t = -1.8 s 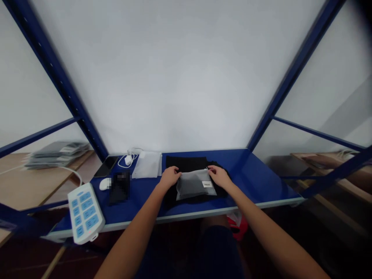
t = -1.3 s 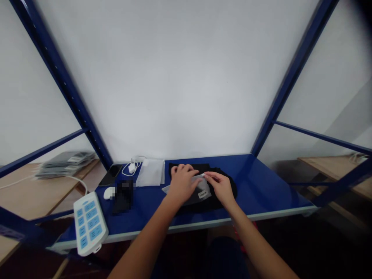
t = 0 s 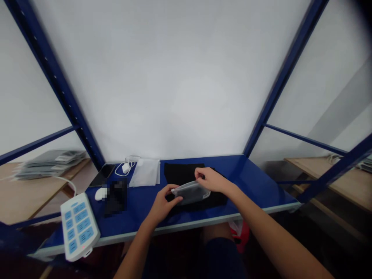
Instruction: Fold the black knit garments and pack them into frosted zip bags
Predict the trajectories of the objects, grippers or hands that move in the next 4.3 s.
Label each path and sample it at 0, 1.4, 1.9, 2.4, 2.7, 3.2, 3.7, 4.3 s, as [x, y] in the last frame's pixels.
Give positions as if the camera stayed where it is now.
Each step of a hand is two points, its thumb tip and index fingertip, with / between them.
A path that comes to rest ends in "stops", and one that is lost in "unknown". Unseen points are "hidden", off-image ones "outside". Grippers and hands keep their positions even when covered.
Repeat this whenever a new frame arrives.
frosted zip bag: [191, 192] [168, 181] [149, 170] [145, 173] stops
black knit garment: [191, 195] [204, 178] [195, 185] [192, 187] [196, 187] [193, 193] [193, 190] [196, 144]
left hand: [181, 196]/[180, 188] [158, 178]/[158, 175] [149, 169]/[147, 161] [169, 174]/[167, 167] [191, 187]/[191, 187] [160, 200]/[156, 191] [173, 180]/[171, 179] [171, 136]/[169, 133]
right hand: [201, 181]/[196, 183] [210, 166]/[208, 164] [201, 182]/[202, 173] [207, 191]/[201, 183] [209, 183]/[205, 183] [231, 193]/[225, 192] [217, 181]/[217, 182] [226, 139]/[222, 140]

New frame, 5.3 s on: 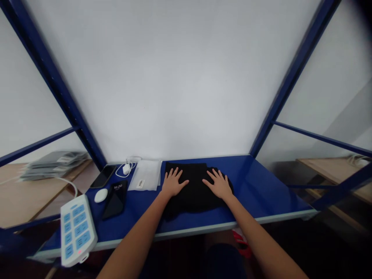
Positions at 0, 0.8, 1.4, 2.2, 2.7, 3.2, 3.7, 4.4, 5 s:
black knit garment: [196, 186] [198, 186] [196, 179] [189, 200] [188, 200] [167, 197] [192, 189] [188, 198] [190, 193]
left hand: [187, 181]/[182, 171] [185, 180]/[181, 171] [172, 168]/[173, 166] [181, 200]/[181, 187] [163, 204]/[159, 202] [153, 198]/[151, 199] [187, 196]/[187, 188] [185, 196]/[180, 199] [182, 199]/[187, 191]
right hand: [204, 181]/[208, 172] [214, 176]/[212, 171] [215, 170]/[213, 168] [195, 201]/[192, 185] [167, 193]/[162, 185] [155, 182]/[148, 184] [194, 172]/[185, 176] [189, 184]/[176, 186] [191, 181]/[184, 183]

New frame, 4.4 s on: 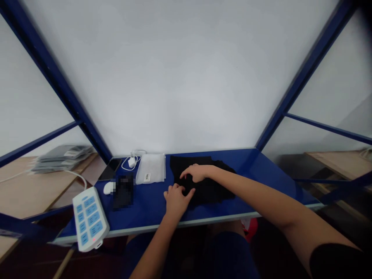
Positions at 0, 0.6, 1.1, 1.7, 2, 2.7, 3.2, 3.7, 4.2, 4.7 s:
frosted zip bag: [151, 168] [151, 168] [151, 168] [151, 168] [151, 168] [172, 181] [169, 179] [177, 182] [183, 178] [181, 179]
black knit garment: [195, 191] [198, 187] [197, 192] [193, 185] [194, 188] [186, 195] [183, 196] [184, 197] [183, 197] [183, 200]
left hand: [191, 189]/[187, 191] [189, 193]/[194, 185] [191, 185]/[187, 178] [189, 177]/[187, 169] [174, 165]/[170, 165] [175, 179]/[175, 181] [162, 170]/[163, 171] [173, 177]/[175, 180] [170, 183]/[176, 178] [172, 169]/[173, 172]
right hand: [195, 178]/[183, 179] [198, 175]/[191, 177] [203, 186]/[200, 187] [201, 175]/[197, 170] [197, 175]/[196, 170] [189, 197]/[178, 176] [191, 194]/[183, 184] [195, 199]/[183, 183] [190, 198]/[182, 189] [196, 201]/[186, 191]

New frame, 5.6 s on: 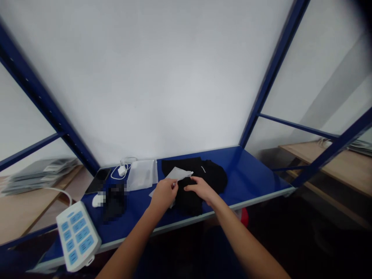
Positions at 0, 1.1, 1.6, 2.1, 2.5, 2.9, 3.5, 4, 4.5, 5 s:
frosted zip bag: [176, 180] [175, 181] [177, 193] [168, 191] [172, 192] [184, 192] [228, 165] [241, 163] stops
black knit garment: [188, 196] [179, 184] [176, 193] [168, 191] [175, 196] [183, 194] [228, 167] [242, 163] stops
black knit garment: [199, 173] [199, 173] [199, 173] [199, 173] [199, 173] [199, 173] [199, 173] [199, 173] [189, 177] [193, 176]
pile of black knit garments: hidden hidden hidden hidden hidden hidden hidden hidden [191, 187] [190, 173]
left hand: [176, 182]/[179, 183] [183, 192]/[186, 185] [171, 185]/[171, 182] [164, 180]/[166, 179] [188, 182]/[190, 183] [169, 182]/[170, 185] [181, 205]/[184, 195] [170, 180]/[172, 177] [168, 165]/[168, 164] [169, 200]/[173, 197]
right hand: [186, 188]/[185, 182] [180, 176]/[182, 175] [185, 186]/[181, 182] [187, 178]/[185, 179] [189, 183]/[186, 185] [202, 176]/[201, 180] [242, 164]/[242, 163] [224, 156]/[222, 154] [207, 166]/[205, 162] [221, 180]/[215, 174]

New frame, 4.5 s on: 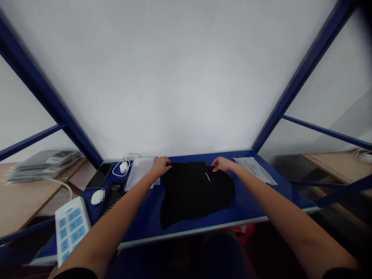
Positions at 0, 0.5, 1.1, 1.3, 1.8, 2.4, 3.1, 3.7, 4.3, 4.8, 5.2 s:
black knit garment: [195, 190] [205, 198] [200, 215] [195, 214] [166, 226] [107, 244] [198, 210] [186, 220] [174, 209] [186, 208] [183, 212]
pile of black knit garments: [195, 195] [196, 182] [180, 182] stops
left hand: [172, 166]/[172, 165] [170, 210]/[174, 206] [195, 202]/[190, 185] [189, 200]/[184, 185] [164, 215]/[158, 211] [150, 201]/[149, 196] [224, 213]/[226, 203] [195, 193]/[191, 191] [179, 180]/[180, 173] [176, 219]/[186, 209] [186, 201]/[188, 189]
right hand: [214, 171]/[213, 167] [230, 191]/[224, 183] [207, 198]/[210, 181] [206, 198]/[209, 181] [171, 198]/[165, 193] [163, 178]/[155, 181] [218, 182]/[210, 184] [196, 183]/[187, 184] [189, 180]/[186, 176] [200, 215]/[188, 203] [192, 204]/[186, 203]

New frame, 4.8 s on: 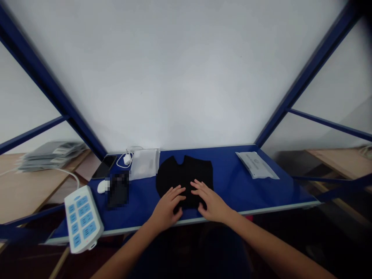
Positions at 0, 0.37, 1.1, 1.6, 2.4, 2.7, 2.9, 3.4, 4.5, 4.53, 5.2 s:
black knit garment: [190, 196] [191, 196] [192, 193] [188, 187] [186, 194] [181, 199] [179, 201] [191, 210] [194, 200] [194, 200] [187, 200]
frosted zip bag: [144, 164] [144, 164] [144, 164] [144, 164] [154, 161] [170, 185] [166, 182] [175, 185] [173, 181] [173, 181] [175, 178]
left hand: [179, 208]/[188, 199] [188, 191]/[191, 180] [190, 204]/[188, 187] [189, 182]/[182, 174] [156, 169]/[156, 170] [167, 182]/[169, 185] [156, 172]/[157, 175] [167, 181]/[167, 185] [182, 199]/[182, 204] [182, 200]/[183, 205] [182, 203]/[183, 194]
right hand: [202, 205]/[190, 194] [194, 195]/[188, 194] [195, 200]/[201, 180] [192, 178]/[196, 168] [185, 203]/[185, 172] [184, 214]/[176, 181] [187, 214]/[178, 189] [199, 222]/[189, 189] [193, 183]/[197, 177] stops

